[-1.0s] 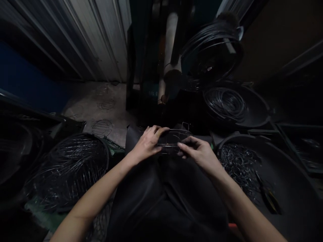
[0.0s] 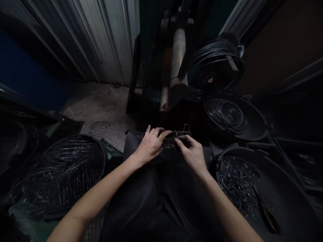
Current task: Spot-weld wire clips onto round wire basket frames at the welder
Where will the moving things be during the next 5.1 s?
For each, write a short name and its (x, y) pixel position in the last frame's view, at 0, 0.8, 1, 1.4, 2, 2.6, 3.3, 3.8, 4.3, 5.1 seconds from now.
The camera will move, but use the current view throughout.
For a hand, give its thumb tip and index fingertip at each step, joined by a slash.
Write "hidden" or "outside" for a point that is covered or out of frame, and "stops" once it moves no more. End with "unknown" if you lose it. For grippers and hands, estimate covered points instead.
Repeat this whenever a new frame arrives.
round wire basket frame: (171, 140) (169, 125) (169, 123) (167, 117) (166, 118) (161, 123) (170, 137) (173, 137) (170, 134) (167, 122)
small bent wire clip: (176, 135) (170, 124) (169, 122) (169, 117) hidden hidden hidden hidden hidden hidden
small bent wire clip: hidden hidden hidden hidden hidden hidden (207, 171) (180, 134) (174, 132) (169, 122)
left hand: (160, 145)/(171, 131) (158, 133)/(165, 119) (157, 131)/(164, 117) (158, 126)/(163, 112) (157, 129)/(156, 109) (148, 130)/(146, 118) (162, 141)/(164, 125) (166, 144)/(173, 130) (165, 141)/(169, 127) (161, 130)/(164, 117)
right hand: (175, 138)/(176, 141) (171, 130)/(170, 129) (170, 126)/(170, 127) (169, 122)/(169, 122) (179, 130)/(184, 124) (223, 179)/(226, 181) (209, 171)/(208, 170) (181, 138)/(181, 140) (174, 137)/(174, 137) (169, 126)/(169, 126)

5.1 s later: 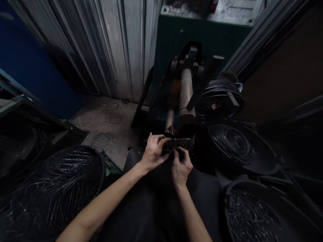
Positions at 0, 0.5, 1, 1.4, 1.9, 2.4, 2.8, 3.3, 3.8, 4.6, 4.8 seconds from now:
round wire basket frame: (173, 145) (172, 141) (172, 141) (171, 142) (164, 145) (166, 152) (176, 159) (173, 152) (173, 145) (172, 141) (168, 158)
small bent wire clip: hidden hidden hidden hidden hidden hidden (183, 158) (175, 150) (174, 143) hidden hidden
left hand: (166, 153)/(170, 140) (165, 148)/(169, 134) (166, 147)/(167, 132) (162, 155)/(156, 130) (148, 152)/(146, 136) (152, 159)/(153, 143) (162, 163)/(173, 150) (159, 157)/(169, 145) (160, 149)/(168, 138) (160, 145)/(165, 133) (161, 163)/(168, 147)
right hand: (175, 149)/(174, 149) (174, 144)/(173, 144) (174, 147)/(176, 143) (178, 149)/(181, 147) (237, 215)/(241, 220) (260, 228)/(264, 235) (184, 162)/(184, 165) (175, 155)/(174, 154) (174, 148)/(174, 148) (180, 152)/(183, 148) (240, 204)/(245, 203)

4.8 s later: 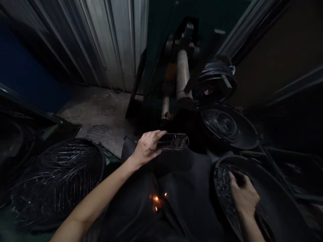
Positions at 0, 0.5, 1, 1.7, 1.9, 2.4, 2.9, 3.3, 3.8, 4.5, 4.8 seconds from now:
round wire basket frame: (167, 141) (172, 160) (172, 159) (170, 145) (172, 144) (173, 141) (171, 134) (170, 130) (169, 127) stops
small bent wire clip: hidden hidden hidden hidden (191, 161) (176, 138) (171, 134) (170, 130) (170, 128) (170, 125) (171, 125)
left hand: (160, 146)/(166, 131) (160, 166)/(164, 144) (155, 163)/(159, 147) (161, 150)/(169, 135) (163, 149)/(168, 134) (163, 147)/(169, 133) (160, 139)/(164, 127) (160, 136)/(163, 124) (159, 133)/(163, 120) stops
right hand: (227, 173)/(230, 172) (226, 204)/(227, 205) unknown

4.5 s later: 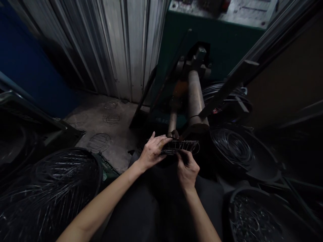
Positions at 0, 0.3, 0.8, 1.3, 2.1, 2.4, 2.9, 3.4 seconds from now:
round wire basket frame: (177, 147) (177, 147) (175, 147) (170, 147) (176, 160) (179, 161) (178, 160) (178, 153)
small bent wire clip: hidden hidden hidden hidden (196, 175) (186, 161) (181, 159) (180, 153)
left hand: (166, 152)/(171, 139) (165, 151)/(171, 139) (163, 153)/(164, 136) (156, 154)/(153, 140) (169, 165)/(175, 150) (171, 166)/(177, 152) (171, 165)/(176, 151) (170, 159)/(175, 146)
right hand: (178, 153)/(178, 152) (179, 152)/(178, 151) (219, 185)/(223, 178) outside (201, 185)/(200, 185) (185, 166)/(186, 167) (181, 166)/(180, 164) (180, 160)/(179, 158)

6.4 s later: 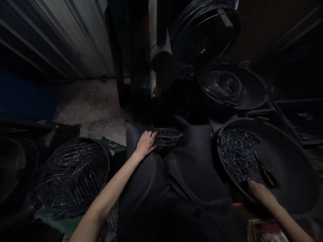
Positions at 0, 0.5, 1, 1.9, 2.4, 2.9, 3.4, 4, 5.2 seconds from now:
round wire basket frame: (164, 138) (164, 143) (169, 143) (164, 125) (164, 122) (162, 117) (160, 108) (158, 103) (157, 116)
small bent wire clip: hidden hidden hidden (172, 118) (168, 118) (164, 116) (162, 107) (159, 102) hidden
left hand: (155, 143)/(157, 132) (178, 146)/(185, 136) (164, 149)/(170, 131) (156, 133)/(161, 115) (154, 130)/(158, 113) (151, 126)/(154, 109) (149, 119)/(150, 101) (147, 114)/(148, 97) (147, 126)/(140, 111)

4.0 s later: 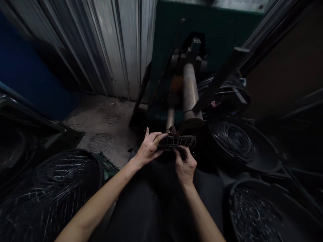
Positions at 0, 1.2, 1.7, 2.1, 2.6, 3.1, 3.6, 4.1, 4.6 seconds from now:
round wire basket frame: (175, 143) (171, 154) (177, 166) (180, 166) (181, 166) (177, 182) (177, 181) (177, 172) (172, 158)
small bent wire clip: hidden hidden hidden (224, 220) (185, 168) (185, 178) (187, 178) (181, 166) (170, 155)
left hand: (161, 148)/(168, 134) (158, 161)/(156, 145) (165, 168)/(159, 148) (168, 167)/(163, 148) (173, 170)/(177, 153) (176, 183)/(177, 165) (165, 183)/(171, 162) (166, 174)/(174, 158) (160, 161)/(168, 146)
right hand: (175, 149)/(175, 148) (245, 238)/outside outside (226, 222)/(222, 216) (189, 172)/(184, 167) (187, 184)/(183, 177) (188, 185)/(184, 179) (184, 176)/(177, 168) (180, 168)/(168, 161)

